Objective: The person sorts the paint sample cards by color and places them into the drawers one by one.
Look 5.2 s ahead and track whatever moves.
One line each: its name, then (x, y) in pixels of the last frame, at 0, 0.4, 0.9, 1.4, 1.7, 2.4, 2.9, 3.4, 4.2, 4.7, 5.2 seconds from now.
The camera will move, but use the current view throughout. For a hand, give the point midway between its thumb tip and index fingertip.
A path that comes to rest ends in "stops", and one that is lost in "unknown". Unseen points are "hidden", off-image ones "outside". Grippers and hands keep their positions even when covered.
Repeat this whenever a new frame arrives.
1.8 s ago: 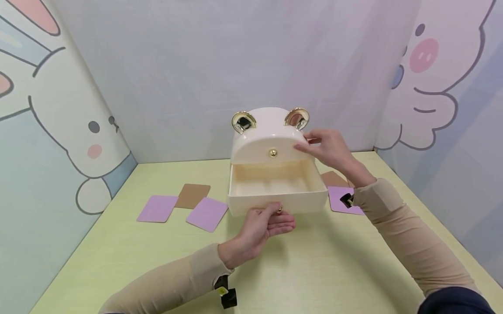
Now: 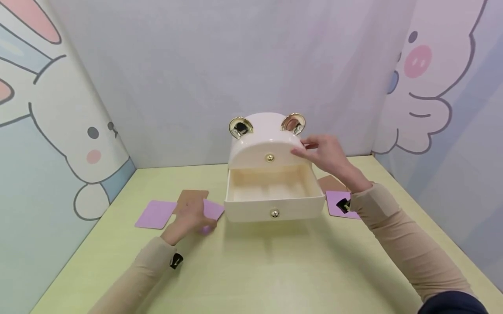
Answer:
purple square card: (209, 214) (205, 190) (206, 181) (222, 179) (233, 181) (247, 184) (258, 193) stops
purple square card: (156, 215) (156, 215) (156, 215) (156, 215) (156, 215) (156, 215) (156, 215) (156, 215) (158, 213) (159, 211) (160, 202)
left hand: (207, 217) (201, 191) (204, 184) (220, 185) (231, 187) (246, 192) (239, 183) (173, 192) (151, 216) (148, 214) (146, 207)

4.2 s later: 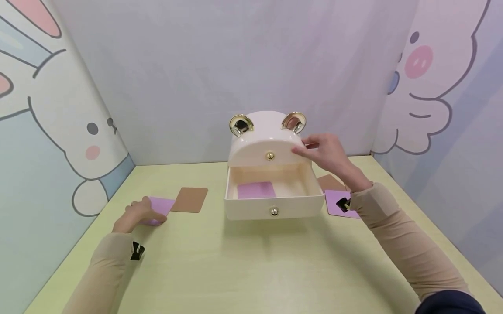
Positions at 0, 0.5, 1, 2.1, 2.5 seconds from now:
purple square card: (158, 209) (159, 208) (160, 198) (219, 181) (241, 182)
left hand: (150, 213) (147, 211) (145, 204) (207, 184) (232, 185)

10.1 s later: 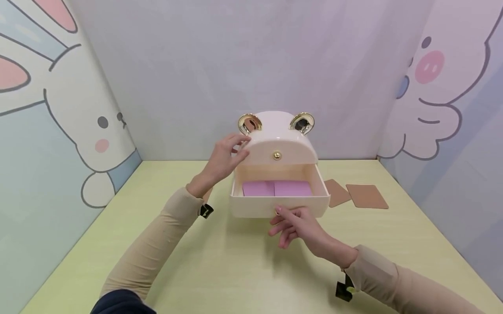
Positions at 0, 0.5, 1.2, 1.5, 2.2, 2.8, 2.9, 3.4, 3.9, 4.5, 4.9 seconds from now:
cream rectangular drawer with gold knob: (280, 200) (279, 197) (278, 185) (278, 181) (277, 173) stops
cream curved drawer with gold knob: hidden hidden hidden hidden (265, 193) (265, 193) (265, 193) (269, 192) (273, 191) (275, 194) (275, 197)
right hand: (274, 219) (273, 215) (273, 202) (274, 197) (273, 186) (271, 184) (271, 189) (270, 199) (269, 201) (270, 207) (270, 212)

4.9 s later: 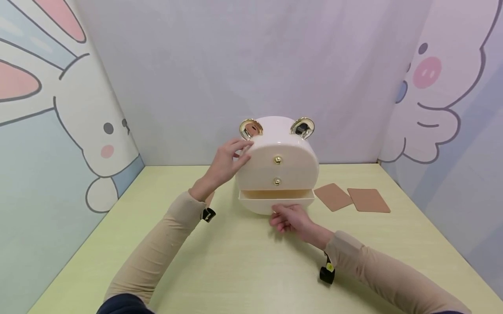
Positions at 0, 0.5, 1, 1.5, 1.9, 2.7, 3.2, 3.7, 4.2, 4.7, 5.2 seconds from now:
cream curved drawer with gold knob: (277, 201) (278, 206) (279, 211) (280, 213) stops
brown square card: (369, 200) (369, 200) (369, 200) (369, 200) (369, 200) (369, 200) (362, 197) (356, 192) (347, 188) (332, 196) (310, 198)
right hand: (271, 215) (273, 222) (275, 231) (276, 238) (276, 242) (336, 183) (367, 195) (361, 192) (351, 190) (337, 202) (314, 205)

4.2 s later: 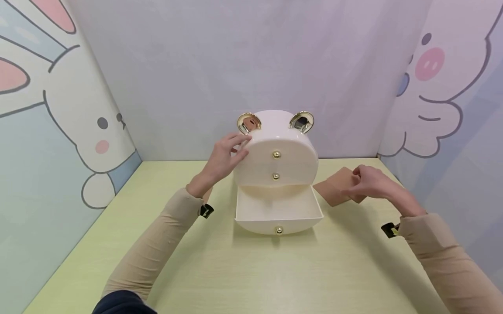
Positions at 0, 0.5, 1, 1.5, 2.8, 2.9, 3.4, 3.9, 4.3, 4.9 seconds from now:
brown square card: (347, 184) (331, 193) (309, 195) (294, 198) (280, 208) stops
right hand: (351, 185) (336, 198) (314, 201) (301, 203) (336, 192) (337, 195) (332, 196) (334, 192) stops

